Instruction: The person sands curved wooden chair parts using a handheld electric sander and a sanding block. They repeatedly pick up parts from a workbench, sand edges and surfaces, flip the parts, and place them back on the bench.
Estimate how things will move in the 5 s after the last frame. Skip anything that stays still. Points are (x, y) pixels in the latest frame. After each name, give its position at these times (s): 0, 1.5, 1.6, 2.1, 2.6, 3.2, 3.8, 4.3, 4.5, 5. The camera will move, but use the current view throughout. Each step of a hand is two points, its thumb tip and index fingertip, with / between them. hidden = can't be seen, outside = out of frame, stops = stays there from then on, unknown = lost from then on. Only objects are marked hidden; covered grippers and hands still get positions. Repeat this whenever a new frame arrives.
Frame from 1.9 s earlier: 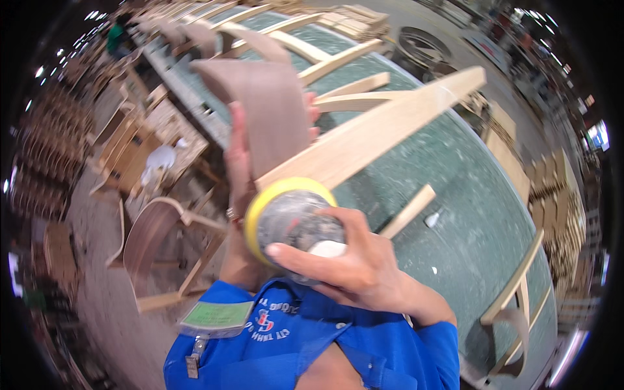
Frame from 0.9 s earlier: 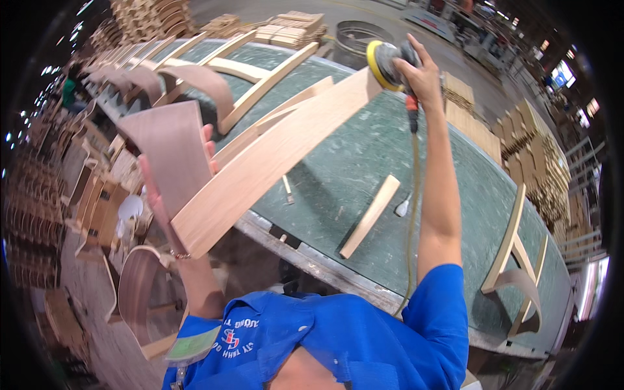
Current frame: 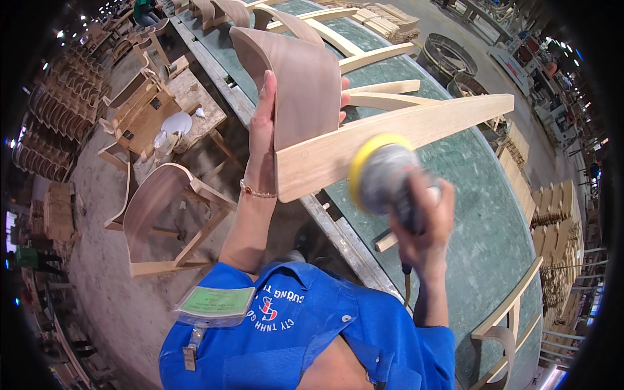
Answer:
wooden chair back frame with curved backrest: (331, 132) (325, 106) (331, 106) (332, 105) (335, 103) (335, 83) (385, 154) (360, 139) (333, 130) (357, 160)
handheld sander with yellow pad: (393, 182) (389, 194) (389, 194) (389, 194) (389, 194) (389, 194) (420, 242) (370, 216) (387, 167) (351, 261)
small white glue bottle: hidden (416, 134) (395, 150) (370, 160) (366, 159) (452, 254) (454, 306) stops
left hand: (265, 73)/(330, 73) (250, 52)/(322, 50) (257, 50)/(331, 50) (262, 45)/(336, 48) (261, 45)/(335, 47) (264, 26)/(336, 31) (317, 84)/(393, 95) (296, 100)/(366, 105) (297, 107)/(373, 116) (290, 90)/(362, 95)
right hand: (396, 213)/(407, 171) (399, 204)/(422, 188) (378, 201)/(398, 184) (363, 191)/(374, 174) (361, 183)/(374, 164) (454, 254)/(449, 256) (416, 220)/(441, 209) (369, 243)/(386, 196) (382, 202)/(410, 142) (357, 294)/(345, 261)

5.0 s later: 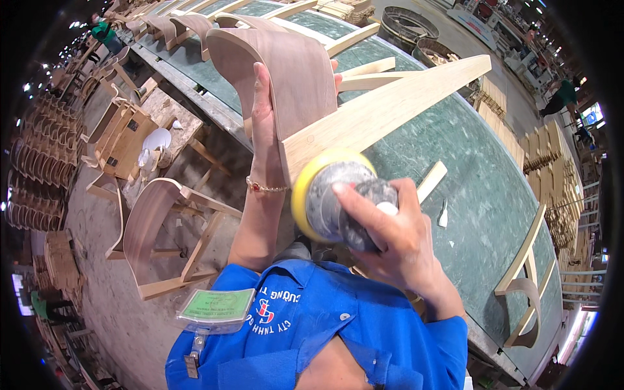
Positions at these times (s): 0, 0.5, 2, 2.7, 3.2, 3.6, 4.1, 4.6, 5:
wooden chair back frame with curved backrest: (327, 112) (330, 113) (349, 140) (340, 111) (338, 98) (363, 84) (411, 128) (407, 101) (367, 66)
handheld sander with yellow pad: (343, 203) (366, 175) (416, 160) (396, 164) (469, 125) (399, 197) (391, 194) stops
left hand: (252, 63)/(318, 57) (259, 68)/(320, 63) (283, 96)/(345, 88) (265, 70)/(328, 64) (257, 53)/(324, 48) (283, 34)/(349, 36) (279, 130)/(332, 122) (269, 34)/(315, 28) outside
right hand: (359, 241)/(334, 194) (371, 214)/(359, 157) (422, 178)/(435, 124) (398, 194)/(408, 139) (470, 136)/(491, 103) (399, 205)/(415, 179) (498, 240)/(475, 225) (423, 254)/(414, 257) (323, 181)/(314, 181)

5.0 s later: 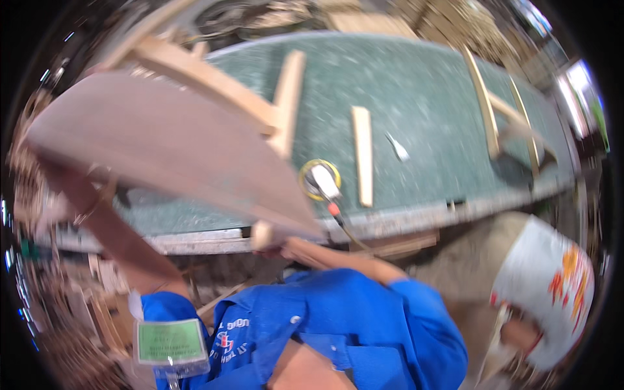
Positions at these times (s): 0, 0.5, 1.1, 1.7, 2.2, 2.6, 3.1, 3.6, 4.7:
wooden chair back frame with curved backrest: (190, 127) (153, 174) (149, 200) (158, 233) (208, 239) (226, 245) (191, 182) (201, 171) (283, 219)
handheld sander with yellow pad: (321, 180) (321, 180) (330, 179) (145, 206) (114, 264) (143, 248) (362, 43) (358, 85) hidden
thin metal chisel: (266, 180) (270, 164) (292, 162) (292, 162) (292, 162) (292, 162) (292, 162) (292, 162) hidden
left hand: (51, 136)/(90, 96) (101, 209)/(90, 146) (218, 281)/(182, 202) (235, 282)/(199, 221) (235, 270)/(215, 232) (243, 269)/(218, 225) (250, 278)/(199, 207) (249, 279)/(207, 218) (252, 343)/(237, 332)
right hand: (260, 230)/(255, 236) (270, 177)/(276, 167) (329, 186)/(333, 156) (191, 206)/(94, 202) (142, 259)/(75, 283) (194, 246)/(105, 274) (366, 51)/outside (375, 107)/(360, 43) (389, 146)/(371, 141)

